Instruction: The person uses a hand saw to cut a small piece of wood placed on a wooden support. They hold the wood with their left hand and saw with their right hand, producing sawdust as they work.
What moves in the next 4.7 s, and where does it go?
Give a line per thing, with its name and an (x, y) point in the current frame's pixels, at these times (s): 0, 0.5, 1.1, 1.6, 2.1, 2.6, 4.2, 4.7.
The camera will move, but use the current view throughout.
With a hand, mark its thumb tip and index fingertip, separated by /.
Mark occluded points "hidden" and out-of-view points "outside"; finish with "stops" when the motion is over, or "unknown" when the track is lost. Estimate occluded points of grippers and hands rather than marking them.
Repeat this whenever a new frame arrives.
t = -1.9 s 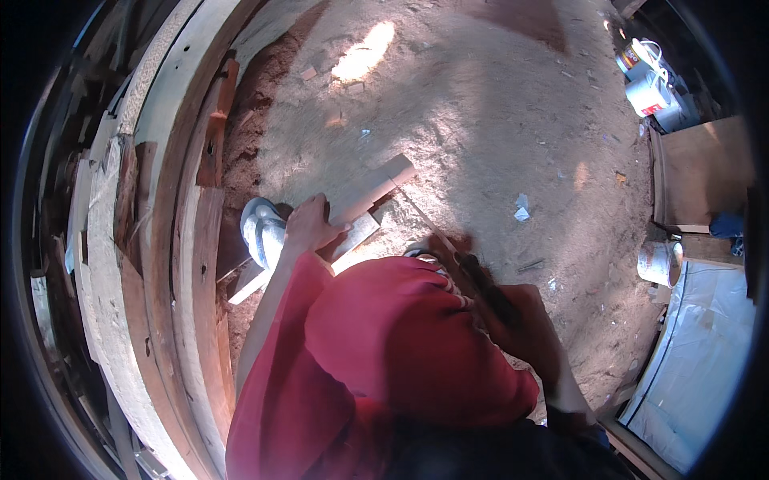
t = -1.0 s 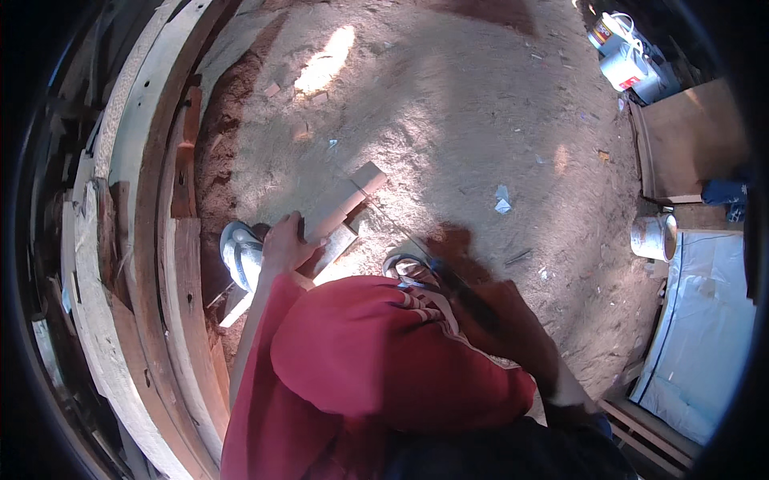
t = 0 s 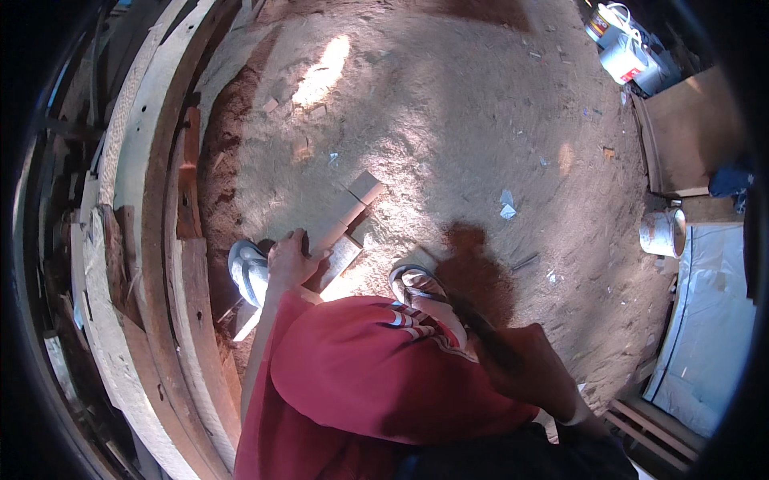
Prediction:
hand saw with dark handle: (442, 292) (444, 283) (419, 271) (431, 273) (427, 277) (412, 257) (424, 288) (435, 277)
left hand: (328, 254)/(303, 240) (323, 251)/(304, 243) (325, 252)/(310, 230) (326, 248)/(321, 220) (324, 248)/(324, 218) (327, 249)/(325, 217) (339, 256)/(334, 227) (341, 242)/(336, 220)
right hand: (478, 350)/(461, 316) (484, 337)/(490, 341) (454, 325)/(465, 327) (479, 334)/(493, 341) (456, 328)/(462, 332) (451, 318)/(452, 313) (459, 350)/(471, 354) (489, 343)/(491, 351)

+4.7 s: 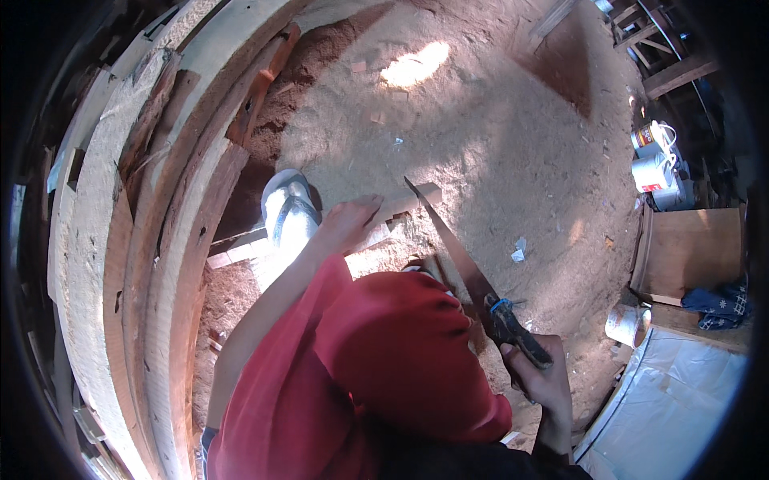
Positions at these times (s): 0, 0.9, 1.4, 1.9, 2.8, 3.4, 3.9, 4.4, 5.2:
hand saw with dark handle: (475, 282) (467, 287) (472, 298) (468, 283) (472, 287) (465, 288) (474, 301) (478, 305) (467, 290)
right hand: (506, 351)/(501, 359) (494, 357)/(496, 367) (499, 368)/(503, 379) (494, 358)/(497, 371) (501, 361)/(497, 364) (487, 360)/(492, 375) (495, 373)/(498, 377) (494, 374)/(494, 373) (492, 361)/(491, 359)

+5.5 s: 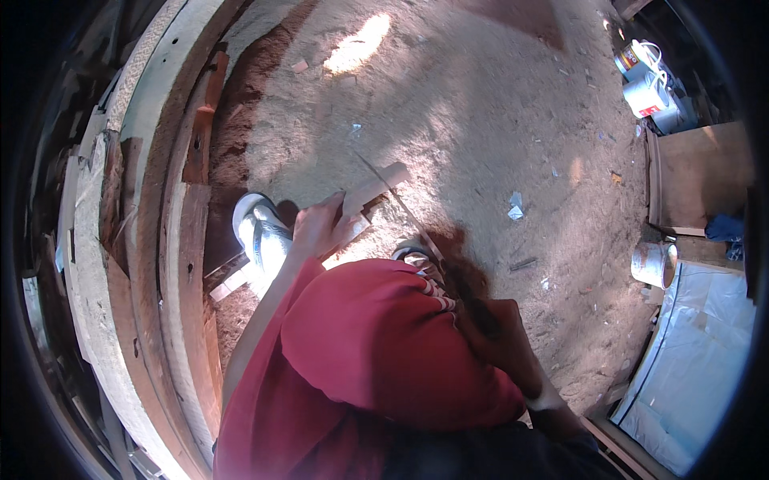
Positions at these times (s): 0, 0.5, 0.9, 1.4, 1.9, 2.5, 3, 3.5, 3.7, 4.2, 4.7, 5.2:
hand saw with dark handle: (435, 252) (436, 249) (435, 248) (438, 246) (440, 252) (445, 269) (446, 254) (443, 242) (469, 263) (472, 257) (458, 246) (436, 249)
left hand: (356, 216)/(344, 196) (355, 214)/(341, 201) (355, 214)/(343, 196) (355, 215)/(341, 198) (352, 215)/(340, 201) (348, 214)/(338, 197) (352, 213)/(344, 190) (349, 210)/(340, 187) (339, 211)/(330, 189) (337, 211)/(330, 191) (346, 210)/(339, 189) (349, 216)/(341, 192)
right hand: (465, 319)/(467, 319) (467, 316)/(477, 325) (461, 311)/(472, 321) (470, 309)/(474, 319) (469, 317)/(480, 326) (480, 340)/(481, 341) (477, 320)/(476, 306) (469, 306)/(472, 310) (492, 318)/(497, 324) (499, 317)/(503, 324) (482, 307)/(488, 313) (464, 318)/(472, 330)

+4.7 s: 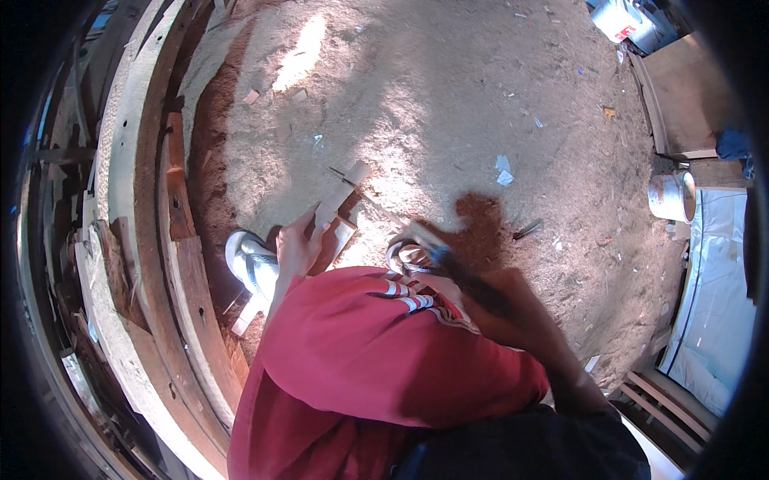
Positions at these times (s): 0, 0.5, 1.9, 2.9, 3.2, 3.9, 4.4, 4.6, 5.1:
hand saw with dark handle: (421, 240) (405, 246) (401, 239) (412, 246) (421, 254) (412, 248) (411, 253) (412, 246) (417, 250)
right hand: (459, 298)/(470, 302) (449, 311)/(461, 322) (448, 306)/(456, 303) (461, 312)/(470, 313) (474, 327)/(492, 335) (466, 315)/(480, 324) (462, 315)/(476, 325) (468, 315)/(482, 325) (471, 315)/(486, 322)

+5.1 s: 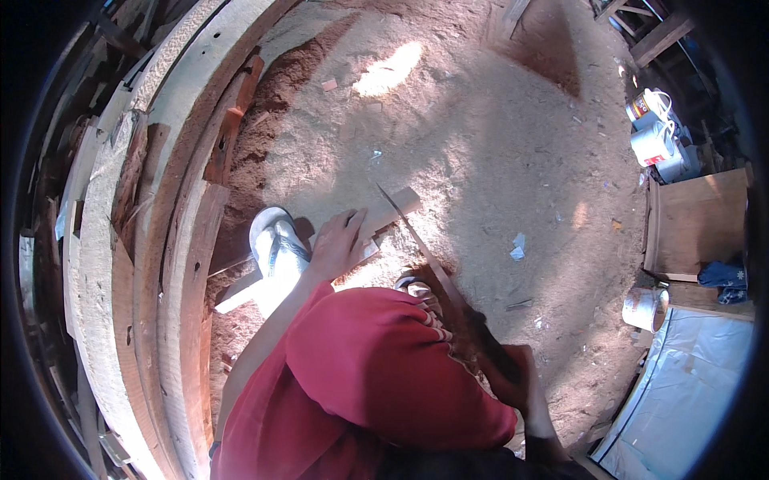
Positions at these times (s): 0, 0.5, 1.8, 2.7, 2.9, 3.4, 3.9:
hand saw with dark handle: (449, 288) (448, 283) (451, 292) (433, 274) (452, 300) (476, 291) (467, 281)
right hand: (481, 357)/(488, 366) (477, 351)/(484, 359) (483, 377)/(491, 387) (458, 335)/(467, 345) (484, 373)/(491, 381) (510, 356)/(513, 362) (497, 341)/(504, 345)

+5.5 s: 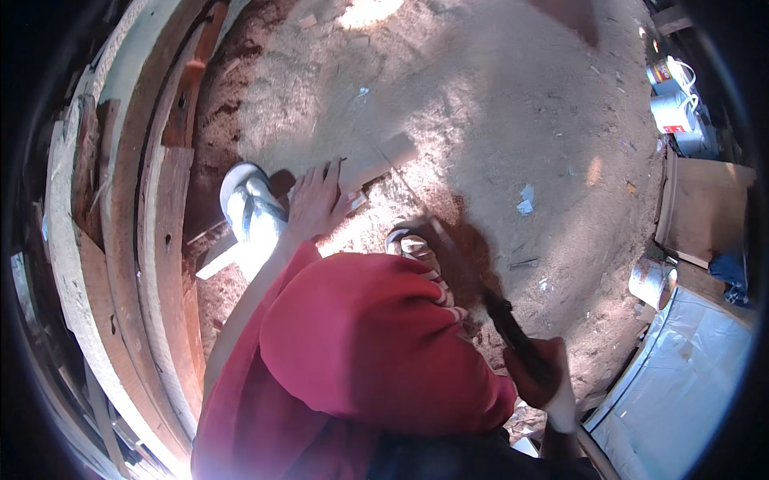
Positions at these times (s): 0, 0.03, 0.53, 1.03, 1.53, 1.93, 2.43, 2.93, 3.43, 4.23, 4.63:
hand saw with dark handle: (464, 264) (467, 265) (461, 240) (464, 253) (469, 255) (463, 243) (470, 235) (466, 235) (446, 220) (461, 245) (469, 251)
right hand: (499, 343)/(506, 351) (498, 341)/(506, 349) (499, 321)/(508, 335) (511, 349)/(516, 357) (517, 357)/(517, 365) (507, 331)/(507, 333) (522, 335)/(523, 339) (515, 330)/(514, 336) (496, 314)/(499, 321) (499, 331)/(501, 335) (509, 332)/(516, 343)

